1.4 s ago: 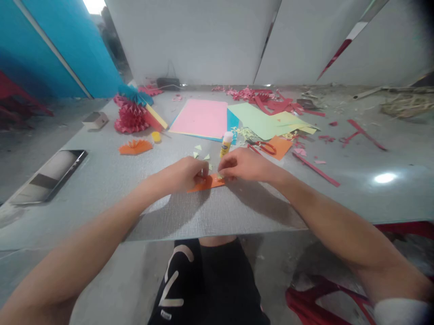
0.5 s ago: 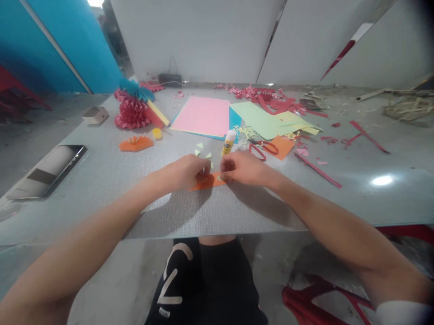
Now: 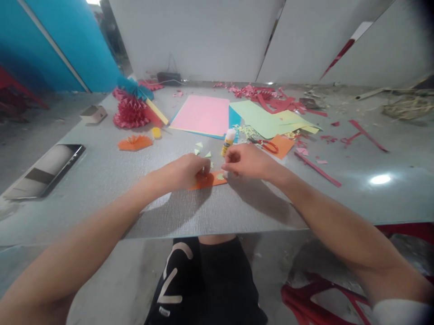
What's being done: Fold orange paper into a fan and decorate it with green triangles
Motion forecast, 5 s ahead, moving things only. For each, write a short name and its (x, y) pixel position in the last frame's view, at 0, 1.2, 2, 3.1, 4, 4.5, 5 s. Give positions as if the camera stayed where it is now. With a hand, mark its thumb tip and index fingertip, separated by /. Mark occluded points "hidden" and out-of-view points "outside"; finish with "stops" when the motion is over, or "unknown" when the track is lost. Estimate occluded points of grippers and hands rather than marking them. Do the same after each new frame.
right hand: (224, 168)/(229, 169) (220, 178)/(227, 176) (219, 175)/(227, 173) (222, 175)/(230, 173) (217, 174)/(227, 170) (221, 173)/(230, 169) (221, 175)/(231, 171)

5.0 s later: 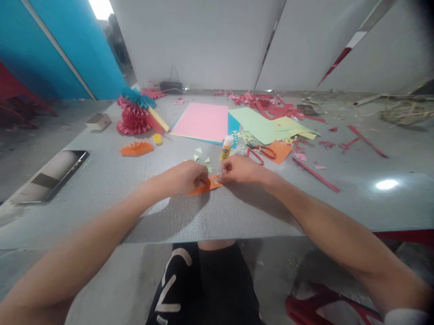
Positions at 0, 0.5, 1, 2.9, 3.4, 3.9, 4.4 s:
folded orange paper with a green dot: (207, 185) (204, 188) (208, 187) (162, 145) (161, 153) hidden hidden
small light green paper triangle: hidden hidden hidden hidden hidden (219, 180) (207, 174)
left hand: (198, 183)/(203, 188) (197, 184)/(204, 188) (207, 183)/(207, 179) (162, 142)/(165, 139) (162, 144)/(163, 144) (187, 164)/(188, 165) (181, 155)/(188, 155)
right hand: (220, 181)/(230, 176) (215, 183)/(224, 178) (215, 181)/(224, 178) (224, 160)/(234, 166) (222, 167)/(232, 170) (220, 171)/(221, 174) (211, 177)/(209, 174)

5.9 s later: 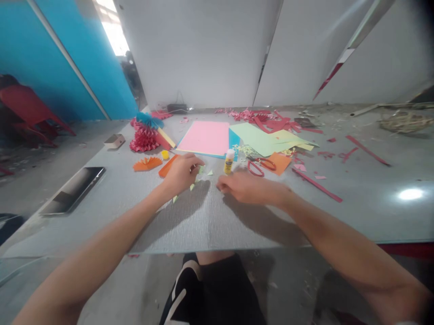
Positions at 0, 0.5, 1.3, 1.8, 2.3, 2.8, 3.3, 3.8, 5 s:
left hand: (196, 167)/(204, 166) (196, 167)/(203, 166) (193, 162)/(198, 161) (215, 172)/(214, 175) (216, 174)/(214, 174) (215, 178)/(217, 173) (219, 174)/(215, 172) (217, 174)/(214, 175) (212, 177)/(212, 173)
right hand: (228, 188)/(226, 192) (241, 185)/(233, 186) (218, 180)/(218, 180) (222, 163)/(225, 169) (239, 148)/(231, 146) (218, 170)/(218, 174) (216, 168)/(217, 172) (218, 174)/(216, 172) (215, 173)/(216, 173)

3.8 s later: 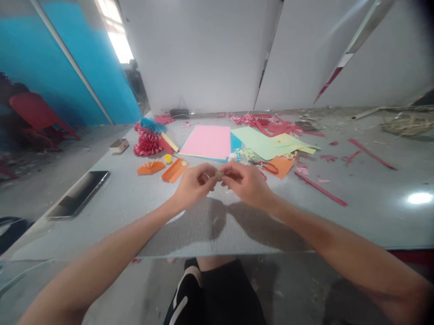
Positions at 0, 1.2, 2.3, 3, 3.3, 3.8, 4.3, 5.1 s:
small light green paper triangle: (219, 175) (217, 179) (219, 177) (219, 178) (219, 175) (217, 178) (216, 181) (216, 185)
left hand: (219, 178)/(217, 179) (215, 180)/(215, 177) (219, 179)/(221, 175) (218, 179)/(220, 175) (220, 178)/(219, 174) (219, 181)/(218, 176) (216, 184)/(219, 179) (215, 189)/(214, 189)
right hand: (220, 177)/(219, 176) (218, 177)/(219, 177) (218, 178)/(219, 181) (220, 179)/(223, 186) (216, 174)/(219, 188) (217, 179)/(223, 190) (217, 182)/(221, 191) (212, 182)/(218, 191)

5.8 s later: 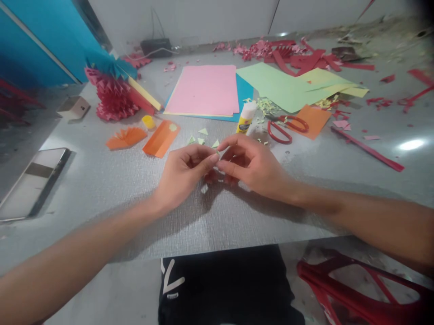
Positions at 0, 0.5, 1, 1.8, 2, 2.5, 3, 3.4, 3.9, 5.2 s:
small light green paper triangle: (220, 155) (221, 154) (220, 157) (219, 162) (219, 162) (218, 163) (218, 167) (218, 170) (219, 169) (218, 158)
left hand: (222, 155)/(218, 161) (222, 156)/(219, 162) (221, 156)/(219, 164) (216, 165)/(216, 165) (219, 163)/(218, 160) (218, 165)/(216, 160) (219, 169)/(215, 161) (217, 176)/(214, 162) (221, 166)/(215, 157) (219, 158)/(215, 163)
right hand: (215, 163)/(219, 153) (218, 160)/(218, 153) (219, 155)/(219, 156) (217, 161)/(224, 162) (215, 166)/(224, 164) (216, 164)/(222, 162) (218, 169)/(220, 164) (220, 173)/(224, 165) (218, 168)/(224, 165) (236, 138)/(237, 137)

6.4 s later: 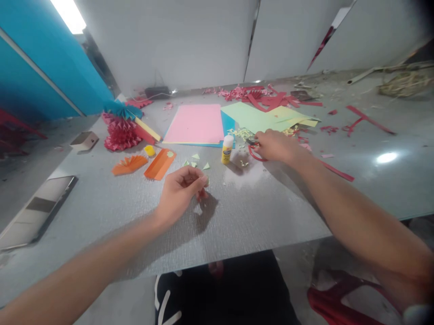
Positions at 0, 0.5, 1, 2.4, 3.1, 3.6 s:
red-handled scissors: (256, 148) (266, 121) (288, 110) (274, 114) (270, 115) (235, 156)
left hand: (209, 177)/(204, 182) (207, 175)/(204, 181) (205, 175)/(203, 175) (206, 176)/(204, 177) (208, 172)/(208, 182) (210, 177)/(210, 172)
right hand: (259, 147)/(257, 145) (265, 112)/(266, 113) (288, 104)/(298, 102) (272, 103)/(274, 109) (266, 106)/(273, 106) (219, 157)/(237, 145)

